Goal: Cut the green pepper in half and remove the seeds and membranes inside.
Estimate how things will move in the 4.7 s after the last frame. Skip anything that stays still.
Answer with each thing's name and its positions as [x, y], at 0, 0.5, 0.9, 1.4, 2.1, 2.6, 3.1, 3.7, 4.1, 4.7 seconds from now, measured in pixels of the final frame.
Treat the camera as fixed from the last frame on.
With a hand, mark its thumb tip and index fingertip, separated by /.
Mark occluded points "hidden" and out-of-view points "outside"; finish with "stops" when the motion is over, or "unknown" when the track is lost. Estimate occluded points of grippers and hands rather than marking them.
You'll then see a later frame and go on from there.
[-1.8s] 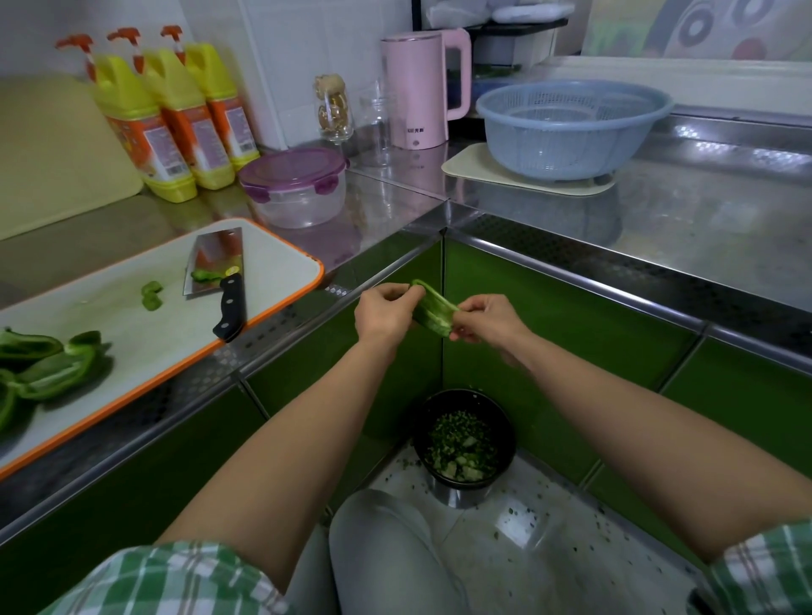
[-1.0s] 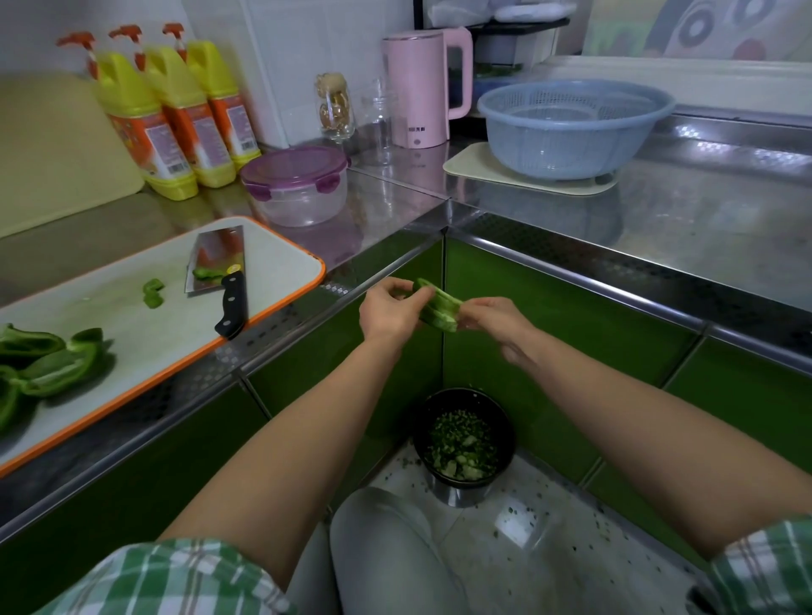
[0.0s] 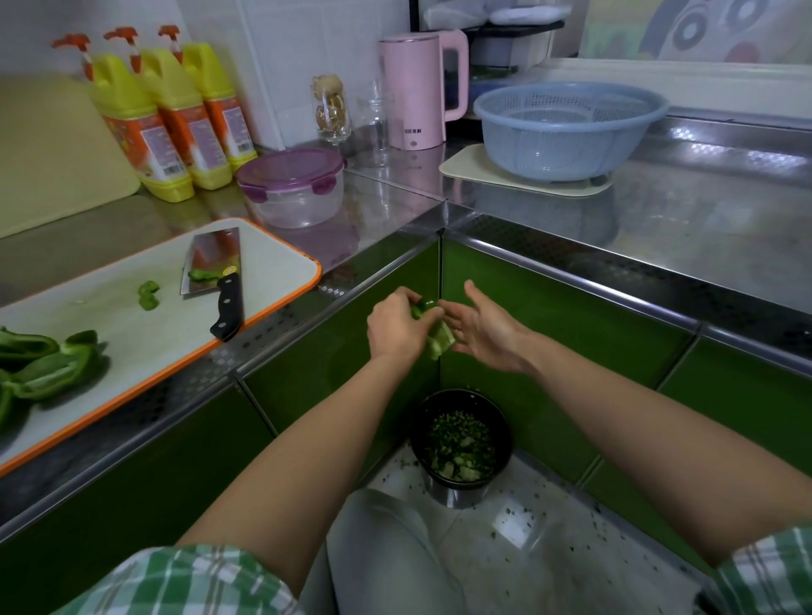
green pepper piece: [434, 330] [435, 326] [432, 326] [424, 324] [418, 332] [427, 325] [429, 323] [425, 321] [425, 318] [421, 327]
left hand: [441, 306]/[418, 299] [426, 319]/[417, 304] [422, 318]/[419, 309] [415, 313]/[407, 307] [407, 321]/[401, 316] [410, 321]/[411, 320] [416, 321]/[418, 321] [413, 310]/[411, 301] [415, 309]/[412, 300] [412, 318]/[408, 311]
right hand: [463, 284]/[434, 309] [468, 280]/[420, 320] [476, 279]/[429, 326] [487, 284]/[446, 327] [490, 280]/[451, 306] [442, 310]/[441, 313] [431, 314]/[435, 307] [431, 316]/[437, 318] [431, 325]/[439, 316] [458, 327]/[443, 326]

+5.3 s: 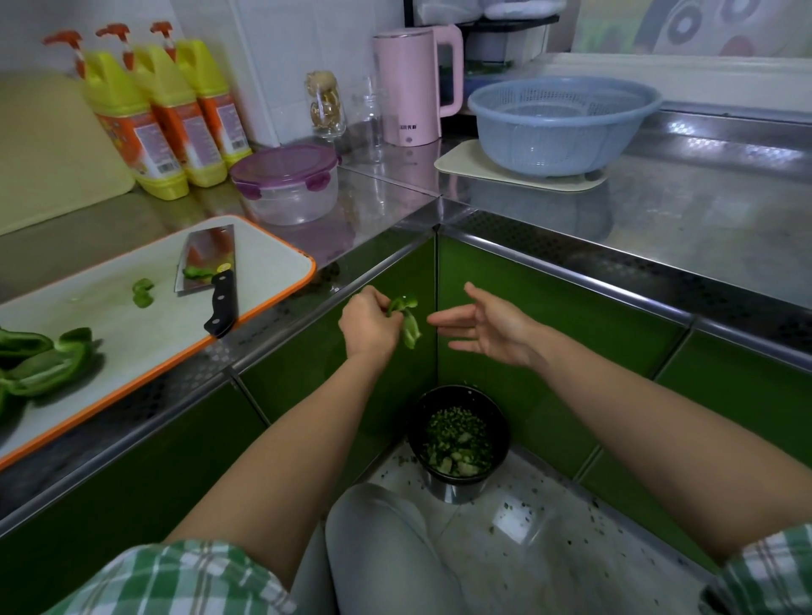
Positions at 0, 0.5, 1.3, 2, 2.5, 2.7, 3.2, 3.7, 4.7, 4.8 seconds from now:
green pepper piece: [407, 321] [428, 319] [418, 305] [416, 297] [410, 300] [392, 300] [360, 299] [353, 303] [50, 299] [62, 309]
left hand: [397, 313]/[393, 307] [419, 312]/[414, 305] [402, 302]/[396, 296] [399, 294]/[395, 289] [394, 298]/[393, 288] [374, 296]/[370, 287] [344, 290]/[337, 283] [335, 294]/[327, 287] [11, 280]/[21, 271] [37, 280]/[44, 281]
right hand: [464, 289]/[428, 322] [436, 317]/[430, 314] [443, 311]/[446, 307] [448, 314]/[447, 317] [428, 304]/[426, 306] [434, 303]/[427, 307] [379, 306]/[387, 313] [384, 318]/[374, 315] [157, 273]/[144, 283] [142, 272]/[134, 275]

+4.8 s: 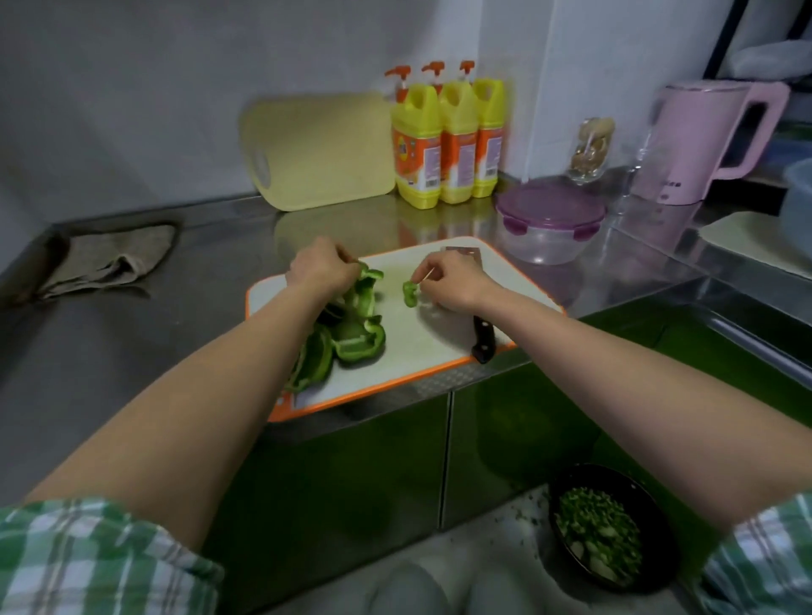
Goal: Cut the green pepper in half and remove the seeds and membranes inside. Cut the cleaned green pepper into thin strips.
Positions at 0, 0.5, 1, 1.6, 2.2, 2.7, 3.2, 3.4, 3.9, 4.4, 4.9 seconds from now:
green pepper piece: [362, 292] [344, 300] [320, 276] [320, 276] [310, 278] [310, 297] stops
green pepper piece: [358, 340] [358, 340] [348, 337] [307, 321] hidden hidden [303, 340] stops
green pepper piece: [322, 314] [322, 314] [291, 310] [254, 305] [245, 319] [253, 325] stops
green pepper piece: [313, 358] [313, 358] [313, 358] [276, 373] [261, 356] stops
black-handled cleaver: [469, 285] [469, 285] [469, 285] [469, 285] [469, 285] [468, 266] [486, 265] [492, 267] [464, 269] [438, 263] [432, 268]
small lobed green pepper scrap: [410, 294] [410, 294] [410, 294] [410, 294] [410, 294] [410, 294] [410, 294] [459, 278] [466, 276] [472, 274] [472, 274]
small green pepper sliver: [455, 289] [455, 289] [455, 289] [455, 289] [455, 289] [465, 272] [487, 276] [495, 278] [463, 296] [442, 303] [442, 303]
left hand: [357, 266]/[357, 266] [337, 293]/[322, 295] [343, 336]/[321, 280] [315, 341]/[295, 297] [355, 326]/[346, 292] [354, 324]/[344, 300] [420, 297]/[407, 282] [448, 296]/[443, 284] [383, 287]/[392, 282] [350, 273]/[349, 282] [358, 274]/[351, 284]
right hand: [426, 281]/[417, 280] [391, 282]/[389, 276] [365, 335]/[370, 274] [313, 324]/[305, 296] [447, 306]/[479, 278] [475, 280]/[488, 276] [497, 277]/[506, 278] [507, 276]/[513, 279] [488, 281]/[494, 281] [464, 274]/[473, 270] [458, 276]/[464, 269]

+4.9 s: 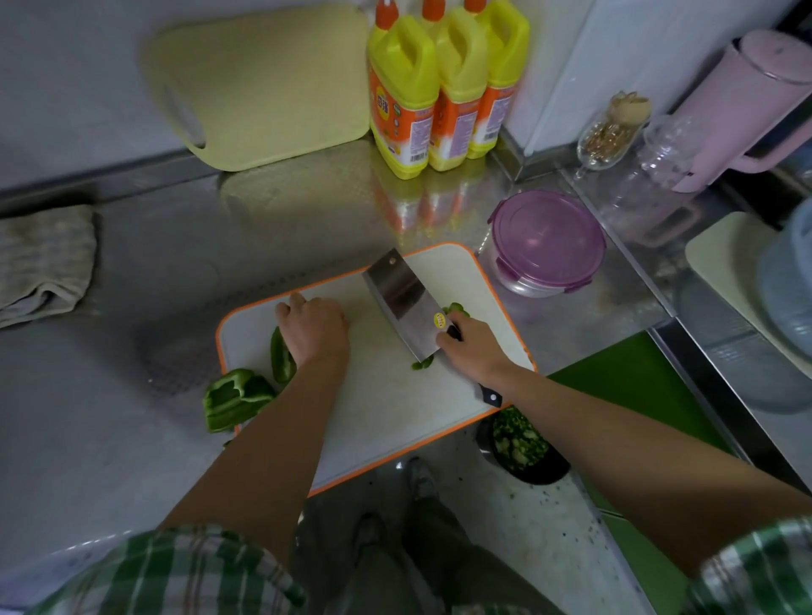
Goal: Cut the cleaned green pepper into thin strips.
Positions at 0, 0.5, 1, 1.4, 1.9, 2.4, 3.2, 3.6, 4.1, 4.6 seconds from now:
black-handled cleaver: [415, 313] [418, 311] [437, 303] [468, 330] [644, 414] [699, 424] [672, 418] [700, 419] [635, 394] [609, 384]
left hand: [337, 314]/[329, 320] [335, 311]/[331, 316] [365, 313]/[359, 317] [423, 345]/[423, 345] [608, 408]/[595, 414] [664, 411]/[689, 421] [664, 387]/[644, 386] [665, 392]/[670, 422] [650, 404]/[644, 402] [614, 380]/[622, 388]
right hand: [441, 333]/[449, 338] [448, 333]/[455, 329] [464, 324]/[474, 326] [498, 360]/[507, 362] [683, 458]/[694, 472] [741, 468]/[767, 487] [717, 460]/[730, 474] [730, 464]/[755, 471] [697, 443]/[682, 450] [678, 438]/[648, 404]

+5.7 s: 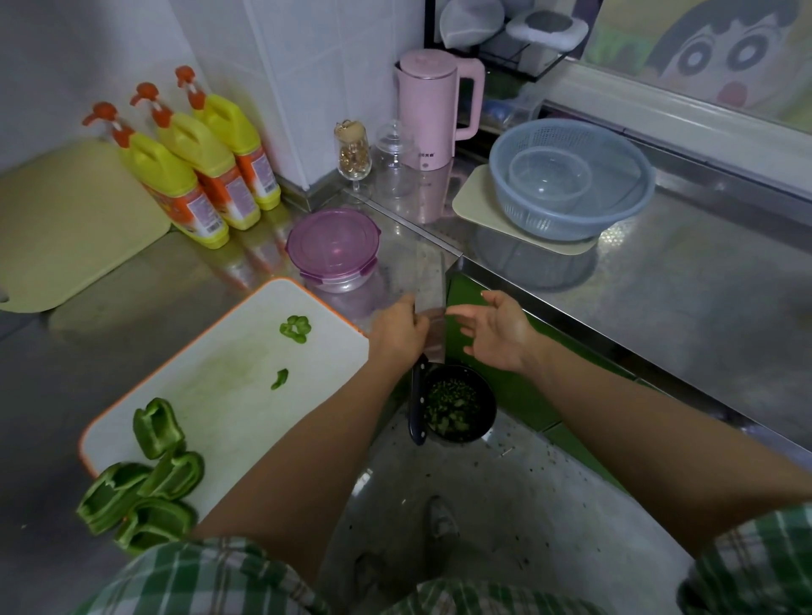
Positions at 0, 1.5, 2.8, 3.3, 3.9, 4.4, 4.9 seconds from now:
black-handled cleaver: [429, 321] [438, 315] [416, 329] [415, 324] [394, 321] [386, 314] [365, 314]
left hand: [420, 313]/[418, 310] [429, 310]/[430, 316] [409, 318]/[407, 325] [410, 314]/[407, 316] [388, 315]/[388, 314] [381, 308]/[378, 307] [358, 316]/[358, 307]
right hand: [477, 295]/[435, 317] [499, 281]/[453, 318] [477, 274]/[443, 337] [457, 276]/[428, 310] [464, 265]/[433, 293] [437, 266]/[412, 301] [405, 294]/[396, 305]

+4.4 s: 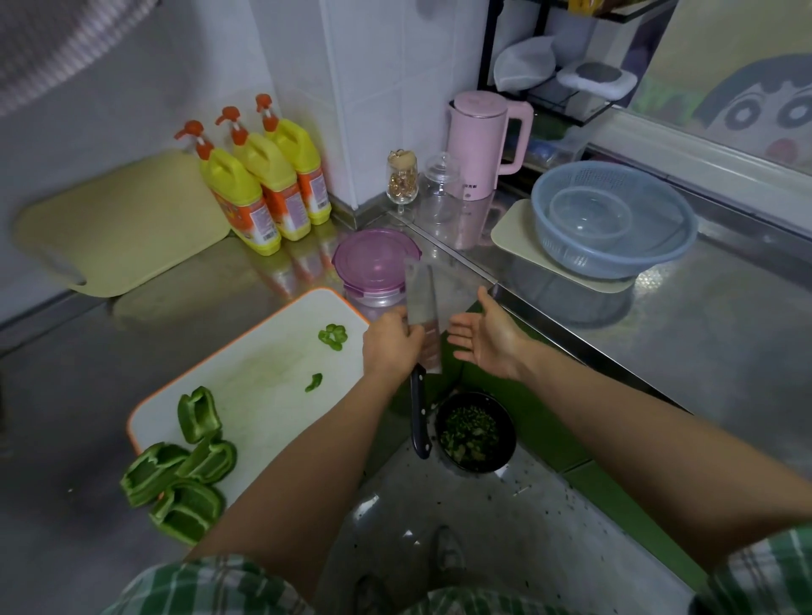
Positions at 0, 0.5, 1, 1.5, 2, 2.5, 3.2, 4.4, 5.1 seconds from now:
green pepper piece: [188, 508] [188, 508] [188, 508] [196, 507] [204, 506] [203, 453] [242, 410] [279, 421] [276, 418]
black-handled cleaver: [424, 330] [403, 328] [327, 346] [242, 401] [246, 409] [255, 398] [276, 377] [276, 361] [258, 356]
left hand: [420, 324]/[417, 322] [397, 329]/[397, 321] [333, 340]/[332, 344] [175, 478]/[131, 484] [174, 513]/[164, 501] [188, 461]/[174, 464] [233, 413]/[212, 411] [258, 428]/[257, 400] [249, 399]/[250, 378]
right hand: [477, 289]/[448, 321] [444, 313]/[433, 323] [350, 390]/[342, 371] [269, 411]/[273, 421] [270, 423]/[273, 430] [276, 409]/[274, 416] [297, 392]/[302, 403] [294, 376]/[305, 383] [258, 406]/[278, 373]

